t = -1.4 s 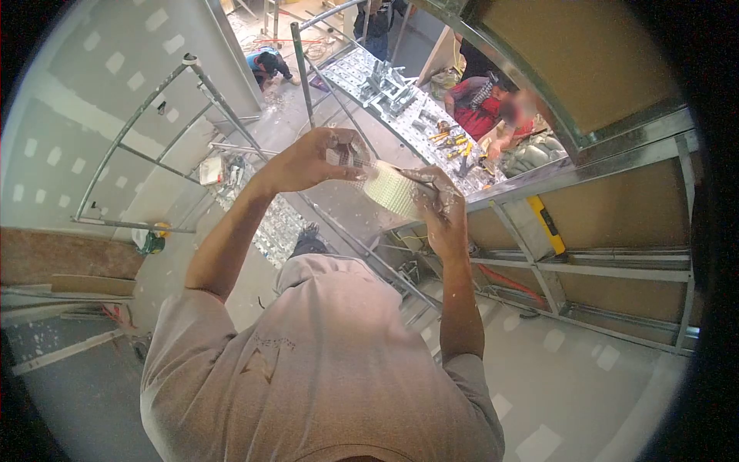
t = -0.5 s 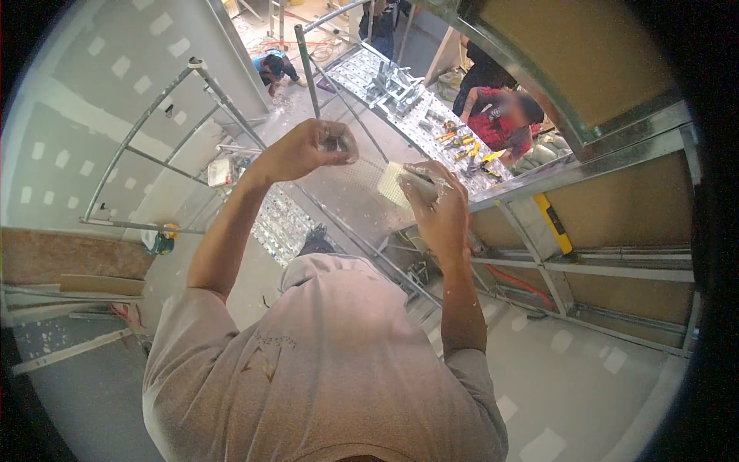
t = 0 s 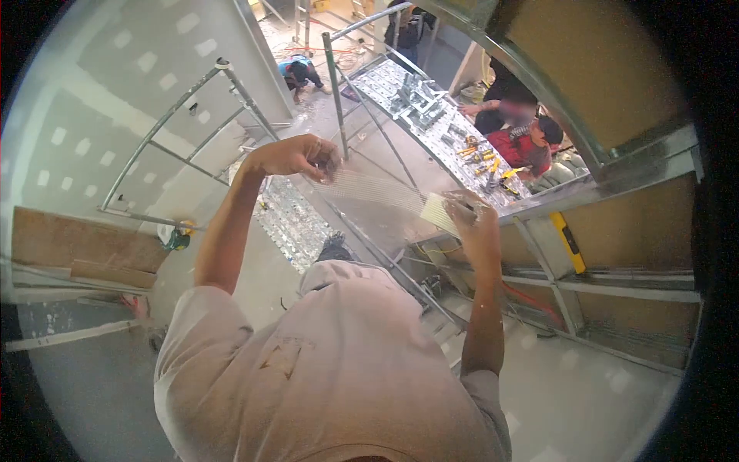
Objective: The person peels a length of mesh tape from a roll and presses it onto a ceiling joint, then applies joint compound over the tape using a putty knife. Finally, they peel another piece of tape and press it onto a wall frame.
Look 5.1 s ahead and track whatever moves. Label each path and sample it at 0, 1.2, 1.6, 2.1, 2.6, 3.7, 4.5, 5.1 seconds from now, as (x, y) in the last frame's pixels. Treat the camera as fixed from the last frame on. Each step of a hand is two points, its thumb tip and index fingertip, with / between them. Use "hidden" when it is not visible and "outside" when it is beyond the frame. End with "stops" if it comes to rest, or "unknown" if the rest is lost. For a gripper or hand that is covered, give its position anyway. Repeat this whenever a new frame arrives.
roll of white mesh tape: (442, 213) (412, 234) (416, 237) (421, 270) (394, 251) (362, 253) (365, 267) (324, 269)
left hand: (327, 185)/(336, 176) (295, 138)/(298, 129) (286, 132)/(287, 130) (310, 170)/(312, 163) (366, 219)/(365, 216) (370, 243)/(384, 220) (385, 263)/(399, 242) (340, 250)/(346, 234)
right hand: (450, 205)/(450, 198) (418, 225)/(409, 208) (417, 232)/(412, 209) (413, 260)/(413, 248) (399, 244)/(401, 232) (371, 256)/(377, 238) (415, 239)/(424, 225) (401, 232)/(403, 223)

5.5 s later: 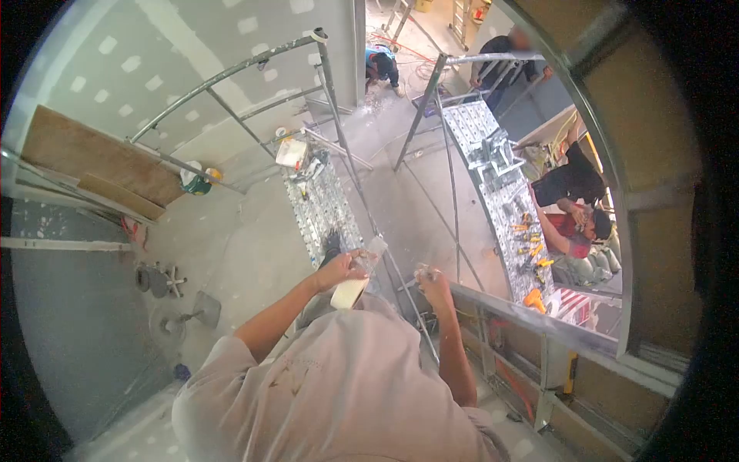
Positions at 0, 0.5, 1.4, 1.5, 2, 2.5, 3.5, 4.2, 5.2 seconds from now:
roll of white mesh tape: (349, 291) (301, 220) (309, 197) (309, 197) (299, 178) (307, 181) (404, 185) (463, 340) outside
wide putty knife (trowel) smeared with compound: hidden (314, 162) (314, 162) (314, 162) (319, 176) (325, 179) (450, 264) (416, 375) outside
left hand: (365, 276)/(372, 258) (316, 208)/(326, 188) (313, 195)/(299, 183) (314, 196)/(300, 185) (305, 184)/(295, 171) (312, 182)/(300, 173) (394, 196)/(445, 219) (449, 343)/(443, 367) outside
right hand: (418, 274)/(419, 267) (360, 209)/(362, 209) (337, 189)/(339, 191) (331, 185)/(333, 185) (319, 186)/(321, 182) (333, 182)/(337, 183) (458, 265)/(457, 257) (421, 379)/(430, 367) outside

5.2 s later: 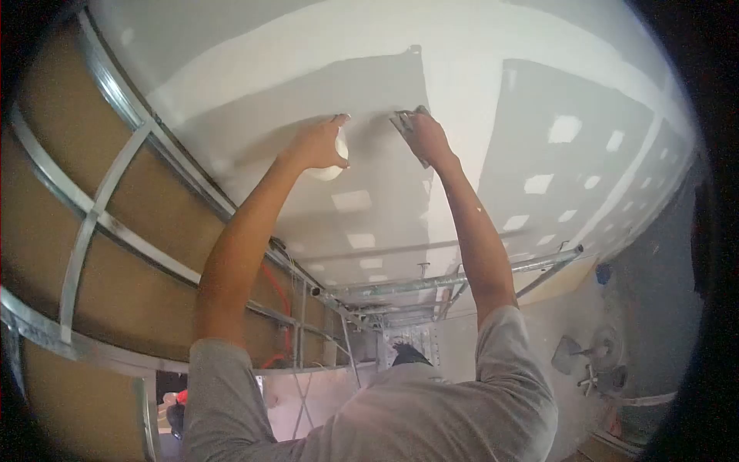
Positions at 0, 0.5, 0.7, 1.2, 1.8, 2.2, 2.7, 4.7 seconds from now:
roll of white mesh tape: (330, 156) (331, 136) (330, 135) (331, 134) (329, 135) (327, 140) (329, 139) (289, 348)
wide putty knife (trowel) smeared with compound: (411, 135) (411, 117) (403, 119) (358, 102) (355, 103) (353, 102) (353, 101) (369, 218)
left hand: (343, 165)/(346, 118) (343, 142)/(345, 98) (343, 141)/(345, 98) (344, 139)/(342, 97) (342, 133)/(329, 106) (339, 112)/(335, 113) (333, 109)/(330, 115) (269, 335)/(273, 327)
right hand: (412, 131)/(405, 116) (412, 129)/(411, 110) (402, 129)/(404, 114) (360, 117)/(361, 104) (353, 118)/(358, 106) (353, 118)/(357, 105) (353, 118)/(358, 105) (379, 224)/(382, 209)

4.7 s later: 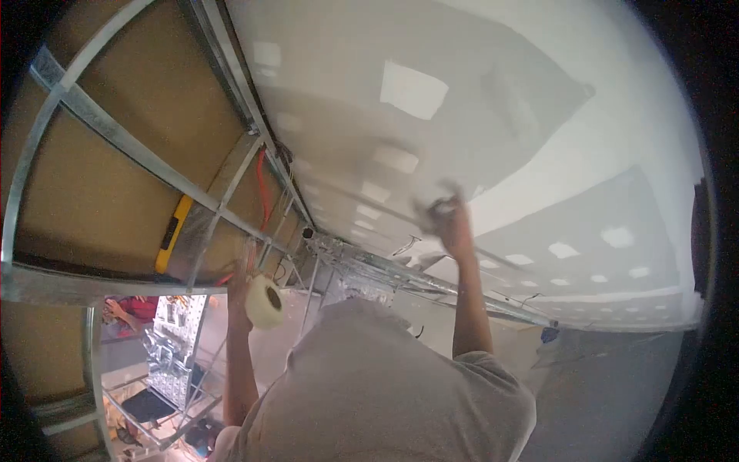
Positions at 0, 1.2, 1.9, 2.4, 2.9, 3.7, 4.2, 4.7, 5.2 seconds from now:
roll of white mesh tape: (266, 301) (265, 342) (260, 401) (262, 409) (276, 394) (259, 366) (262, 366) (274, 371) (210, 382)
wide putty knife (trowel) smeared with compound: (434, 216) (372, 232) (359, 222) (260, 169) (217, 165) (214, 167) (221, 157) (236, 155) (277, 173)
left hand: (248, 281)/(254, 269) (240, 330)/(232, 308) (234, 396)/(223, 379) (234, 408)/(233, 395) (246, 396)/(256, 384) (239, 372)/(242, 359) (242, 372)/(239, 360) (254, 377)/(252, 365) (218, 387)/(189, 383)
right hand: (431, 217)/(441, 201) (370, 216)/(370, 217) (359, 215)/(357, 209) (257, 168)/(252, 158) (223, 164)/(209, 157) (211, 156)/(206, 146) (219, 159)/(216, 145) (245, 151)/(246, 136) (296, 181)/(295, 166)

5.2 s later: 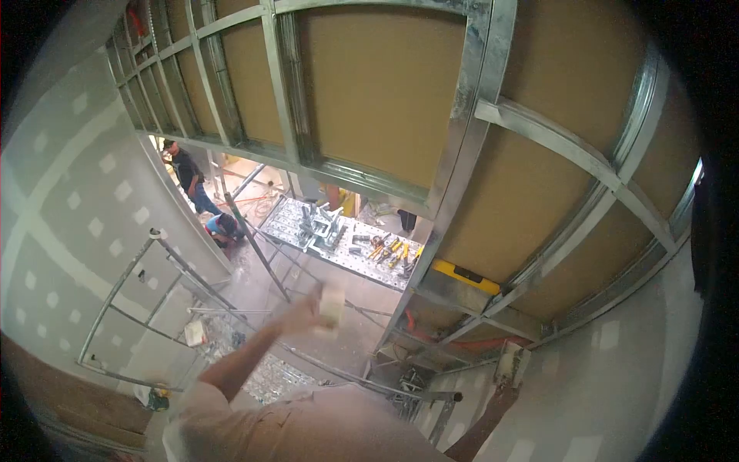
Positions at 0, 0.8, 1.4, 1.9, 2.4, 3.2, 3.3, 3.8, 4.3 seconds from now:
roll of white mesh tape: (330, 310) (349, 172) (340, 161) (330, 153) (321, 154) stops
wide putty knife (trowel) smeared with compound: (512, 364) (493, 371) (485, 368) (481, 371) (475, 371) (353, 353) (343, 344) (241, 325) (215, 327)
left hand: (335, 328)/(334, 292) (330, 175)/(365, 168) (321, 178)/(339, 146) (318, 154)/(338, 129) (310, 165)/(307, 133) (271, 455)/(274, 460) (268, 445)/(272, 450) (219, 365)/(219, 361) (199, 344)/(203, 343)
right hand: (506, 383)/(516, 377) (493, 387)/(504, 382) (480, 386)/(496, 380) (481, 385)/(493, 379) (473, 387)/(480, 379) (361, 353)/(356, 350) (350, 346)/(346, 343) (247, 326)/(245, 328) (220, 323)/(217, 327)

